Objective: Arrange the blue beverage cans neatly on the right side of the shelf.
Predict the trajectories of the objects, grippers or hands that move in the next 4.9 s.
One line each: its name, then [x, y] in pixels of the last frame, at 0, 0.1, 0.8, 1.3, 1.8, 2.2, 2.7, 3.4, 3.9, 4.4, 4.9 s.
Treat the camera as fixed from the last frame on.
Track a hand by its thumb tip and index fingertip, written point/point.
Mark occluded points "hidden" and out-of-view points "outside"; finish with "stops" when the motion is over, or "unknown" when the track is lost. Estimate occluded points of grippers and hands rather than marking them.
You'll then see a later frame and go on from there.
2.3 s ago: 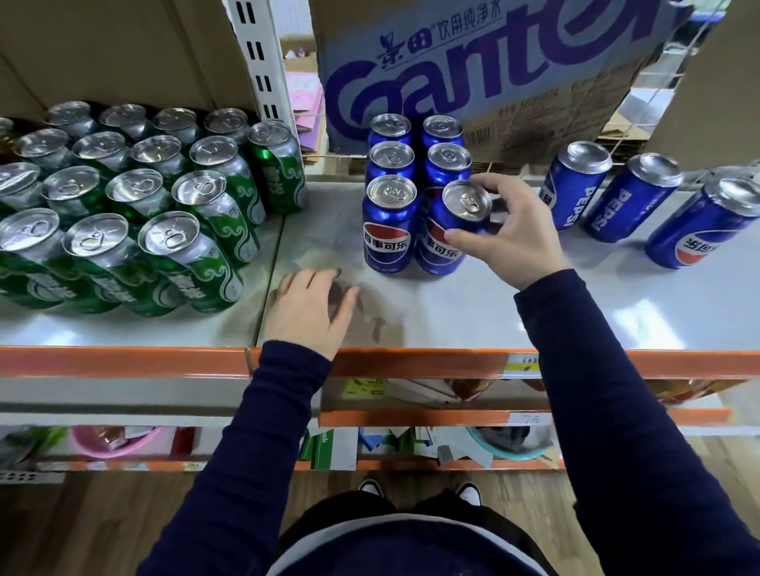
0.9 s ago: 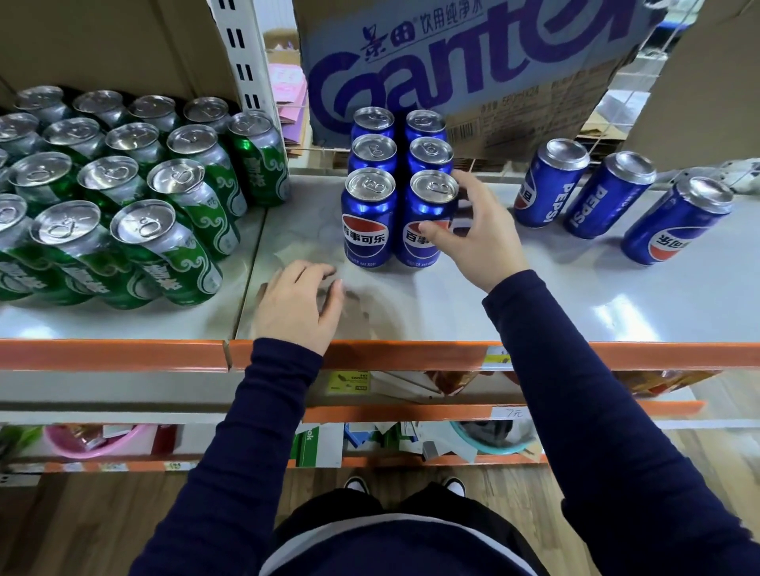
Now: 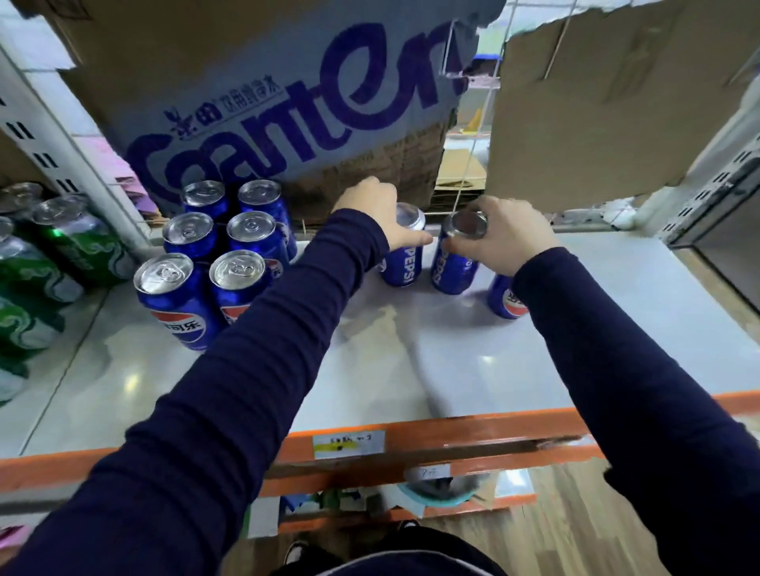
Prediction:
blue Pepsi can: [403, 247] [391, 249] [360, 258] [368, 282] [378, 287] [338, 252] [320, 224] [313, 227] [313, 195] stops
blue Pepsi can: [457, 253] [456, 252] [441, 303] [450, 307] [451, 296] [442, 293] [407, 288] [402, 293] [306, 257] [306, 255] [310, 246]
left hand: [429, 236]/[383, 211] [422, 235]/[374, 213] [388, 285]/[340, 238] [356, 305]/[377, 252] [418, 290]/[380, 251] [352, 249]/[343, 212] [330, 220]/[332, 178] [307, 210]/[313, 179] [250, 385]/[251, 373] [247, 392]/[245, 387] [277, 391]/[279, 385]
right hand: [449, 242]/[468, 216] [456, 250]/[454, 215] [442, 328]/[460, 283] [442, 307]/[459, 281] [432, 326]/[453, 274] [417, 309]/[436, 259] [392, 295]/[414, 248] [396, 290]/[410, 243] [292, 244]/[323, 211] [295, 263]/[327, 220] [394, 276]/[395, 251]

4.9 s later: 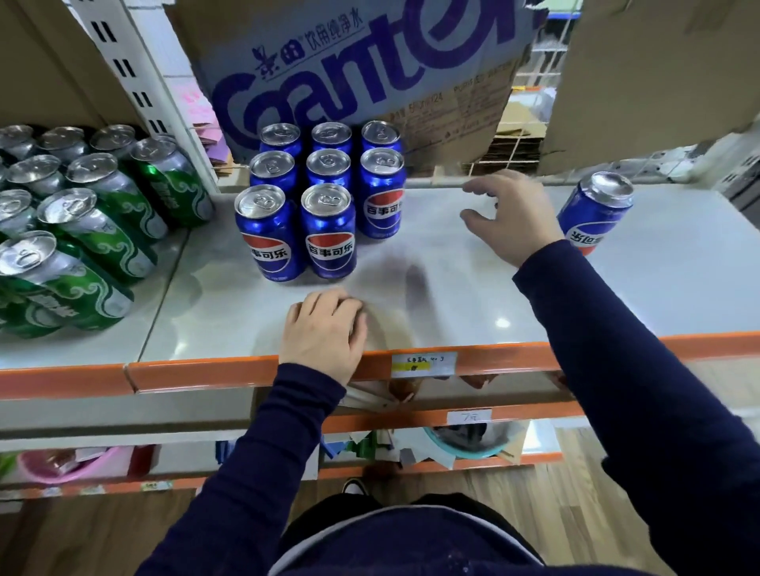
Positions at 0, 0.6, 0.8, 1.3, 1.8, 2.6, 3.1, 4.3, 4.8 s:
blue Pepsi can: [593, 213] [591, 219] [573, 224] [475, 285] [440, 270] [384, 227] [383, 226] [373, 238] [373, 238]
left hand: [358, 315]/[354, 313] [401, 312]/[387, 308] [400, 312]/[384, 307] [462, 284]/[440, 258] [476, 254]/[455, 207] [335, 306]/[325, 306] [337, 309]/[327, 309] [283, 217]/[245, 187] [287, 218]/[243, 183]
right hand: [465, 211]/[465, 189] [586, 217]/[596, 177] [589, 209]/[609, 191] [511, 270]/[502, 269] [435, 301]/[441, 245] [374, 257]/[395, 212] [370, 257]/[398, 217] [312, 229]/[326, 190] [321, 233]/[331, 188]

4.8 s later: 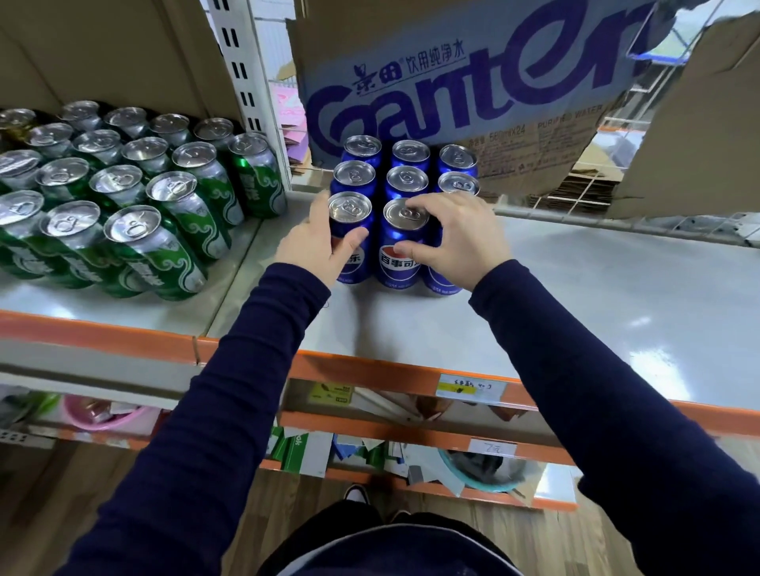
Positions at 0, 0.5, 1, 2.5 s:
green Sprite can: [157, 252] [157, 252] [183, 258] [197, 252]
left hand: [363, 227]/[326, 188] [247, 242]/[244, 222] [140, 257]/[137, 210] [35, 242]/[36, 189]
right hand: [393, 246]/[408, 205] [304, 227]/[299, 211] [136, 288]/[182, 230] [136, 276]/[180, 230]

